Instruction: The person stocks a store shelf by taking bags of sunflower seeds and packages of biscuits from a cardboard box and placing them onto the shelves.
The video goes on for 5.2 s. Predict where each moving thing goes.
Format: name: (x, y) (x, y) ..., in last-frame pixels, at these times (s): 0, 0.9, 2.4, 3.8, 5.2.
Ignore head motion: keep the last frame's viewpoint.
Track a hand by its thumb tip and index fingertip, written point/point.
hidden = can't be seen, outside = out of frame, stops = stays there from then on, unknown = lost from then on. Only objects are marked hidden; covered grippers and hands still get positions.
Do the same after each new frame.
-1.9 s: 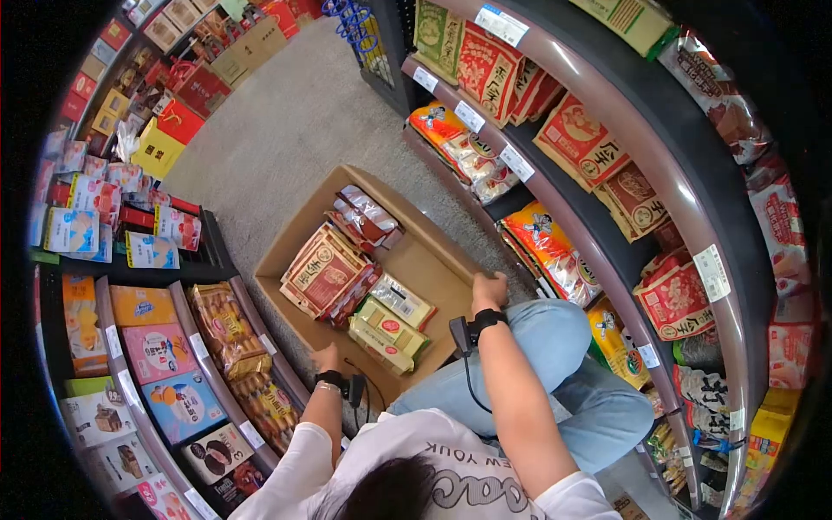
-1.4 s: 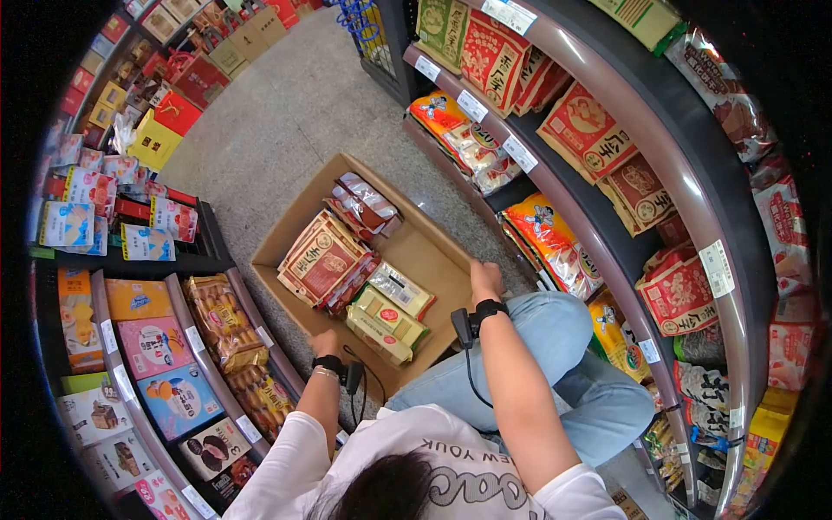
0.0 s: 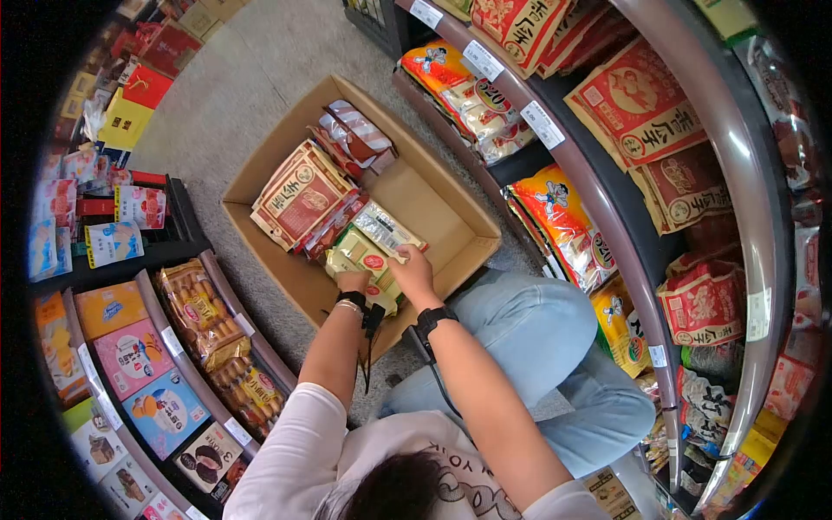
cream cracker pack with yellow ends: (359, 279) (360, 272) (605, 425) (661, 489) (692, 454)
left hand: (369, 270)/(354, 272) (367, 265)/(363, 269) (484, 364)/(499, 330) (619, 448)/(628, 417) (652, 413)/(667, 357)
right hand: (388, 258)/(399, 249) (380, 257)/(392, 255) (629, 406)/(631, 368) (655, 479)/(666, 451) (673, 445)/(684, 409)

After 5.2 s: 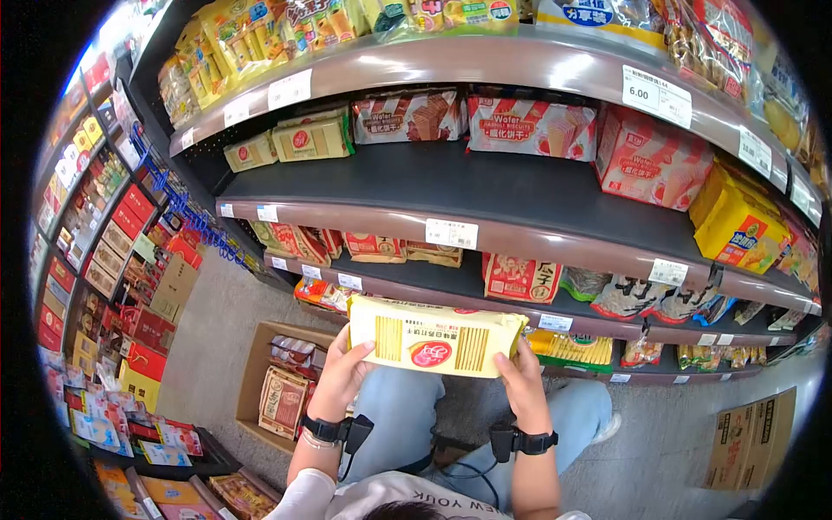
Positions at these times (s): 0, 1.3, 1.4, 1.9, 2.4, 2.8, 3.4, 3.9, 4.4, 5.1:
cream cracker pack with yellow ends: (434, 338) (283, 333) (280, 330) (299, 328) (273, 266) (259, 186) (290, 153) (294, 156) (302, 164) (302, 164)
left hand: (371, 343)/(371, 318) (241, 348)/(241, 332) (239, 345)/(240, 328) (253, 340)/(255, 327) (236, 284)/(235, 274) (235, 207)/(229, 198) (268, 168)/(258, 165) (273, 170)/(267, 161) (241, 190)/(239, 184) (317, 405)/(322, 407)
right hand: (497, 354)/(500, 328) (317, 349)/(337, 317) (316, 349)/(335, 318) (334, 351)/(356, 321) (303, 281)/(319, 260) (288, 179)/(300, 163) (315, 154)/(325, 141) (308, 158)/(319, 149) (281, 180)/(305, 157) (318, 383)/(322, 381)

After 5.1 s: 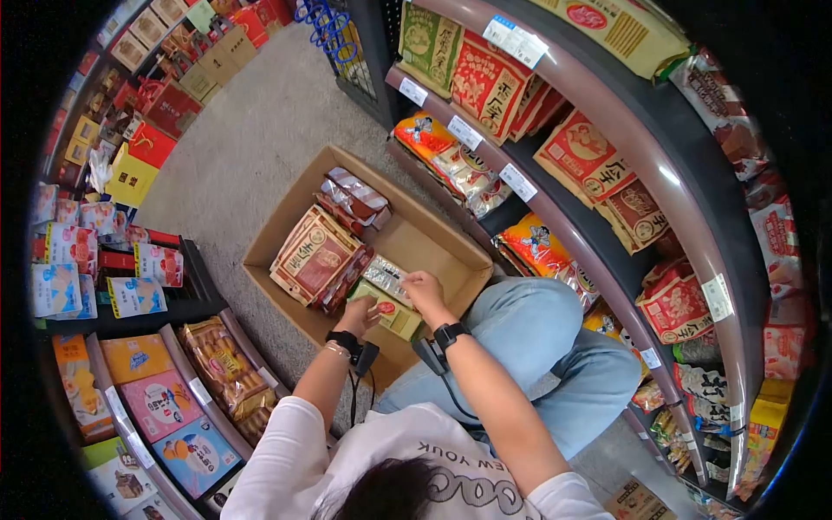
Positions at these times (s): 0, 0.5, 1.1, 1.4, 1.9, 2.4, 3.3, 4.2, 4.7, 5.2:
cream cracker pack with green ends: (389, 311) (383, 309) (383, 307) (385, 308) (373, 281) (384, 211) (379, 245) outside outside outside
left hand: (373, 296)/(374, 296) (389, 307)/(388, 319) (390, 294)/(390, 305) (391, 296)/(386, 303) (359, 266)/(367, 276) (395, 269)/(395, 258) (310, 254)/(317, 238) outside outside outside
right hand: (399, 281)/(402, 276) (406, 289)/(411, 288) (409, 288)/(413, 289) (410, 285)/(414, 287) (392, 277)/(405, 268) (405, 257)/(405, 243) (438, 249)/(440, 227) outside outside outside

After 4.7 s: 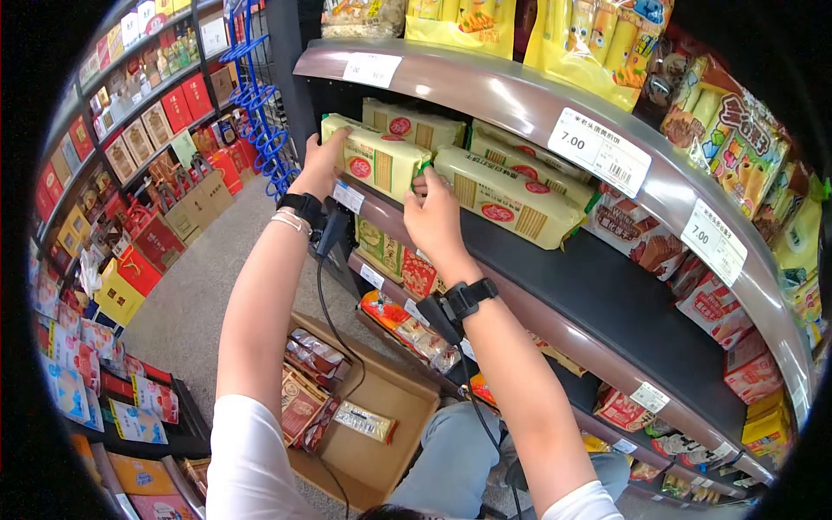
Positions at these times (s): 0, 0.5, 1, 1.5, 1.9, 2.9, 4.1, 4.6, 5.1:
cream cracker pack with green ends: (374, 159) (391, 144) (386, 158) stops
left hand: (348, 128)/(326, 133) (370, 143)/(355, 135) (358, 206)/(355, 197) (312, 464)/(302, 465) (326, 472)/(327, 468) (336, 438)/(306, 428) (375, 407)/(369, 415) (372, 401)/(370, 411) (366, 410)/(369, 416)
right hand: (410, 194)/(418, 175) (407, 200)/(414, 176) (418, 263)/(419, 252) (441, 352)/(437, 348) (483, 378)/(479, 372) (390, 414)/(389, 413) (394, 420)/(395, 420) (389, 424)/(400, 423) (372, 416)/(387, 409)

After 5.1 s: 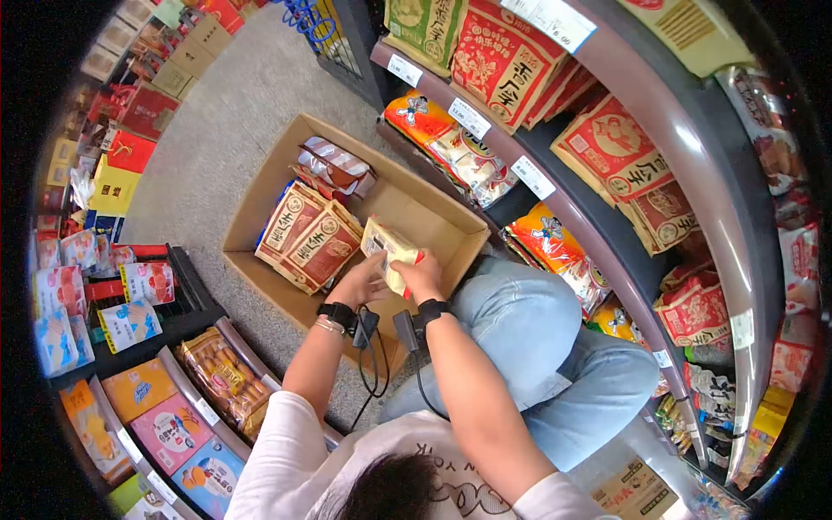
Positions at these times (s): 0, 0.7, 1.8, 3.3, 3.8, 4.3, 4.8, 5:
cream cracker pack with red ends: (393, 256) (446, 302) (540, 309) (565, 308) (537, 302) (530, 294) (536, 292) (560, 289)
left hand: (382, 252)/(386, 260) (368, 328)/(369, 230) (493, 293)/(470, 228) (500, 325)/(484, 256) (457, 284)/(451, 240) (451, 254)/(459, 228) (431, 240)/(462, 226) (427, 271)/(489, 264)
right hand: (390, 262)/(410, 251) (536, 298)/(507, 287) (600, 334)/(619, 294) (607, 325)/(622, 289) (611, 319)/(624, 288) (607, 308)/(607, 287) (585, 329)/(626, 281) (602, 320)/(642, 285)

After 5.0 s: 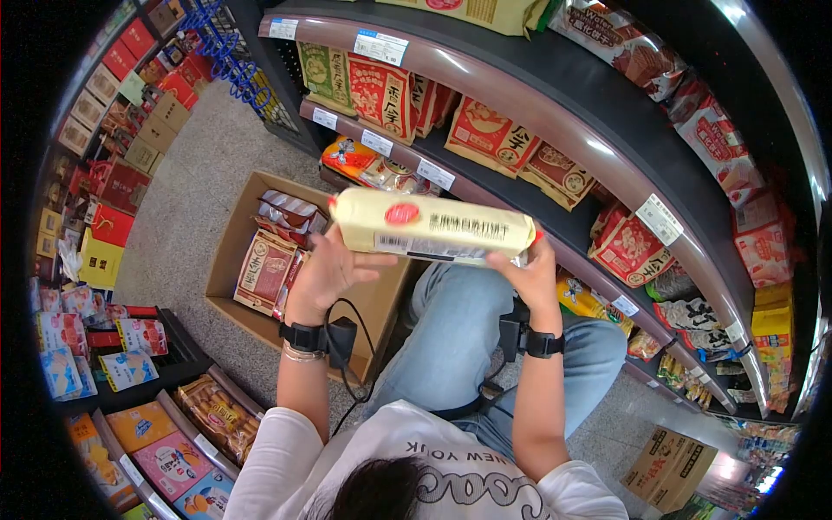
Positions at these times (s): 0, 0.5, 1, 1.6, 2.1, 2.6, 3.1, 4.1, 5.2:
cream cracker pack with red ends: (434, 226) (433, 233) (410, 221) (394, 144) outside outside stops
left hand: (322, 222)/(371, 218) (366, 228)/(374, 219) (322, 231)/(316, 191) (298, 139)/(308, 108) outside outside outside outside outside
right hand: (491, 249)/(520, 210) (482, 256)/(499, 224) (508, 232)/(511, 192) (455, 187)/(485, 124) (451, 4)/outside (487, 12)/(548, 1) (517, 15)/(561, 10) (517, 24)/(551, 17) (517, 21)/(545, 14)

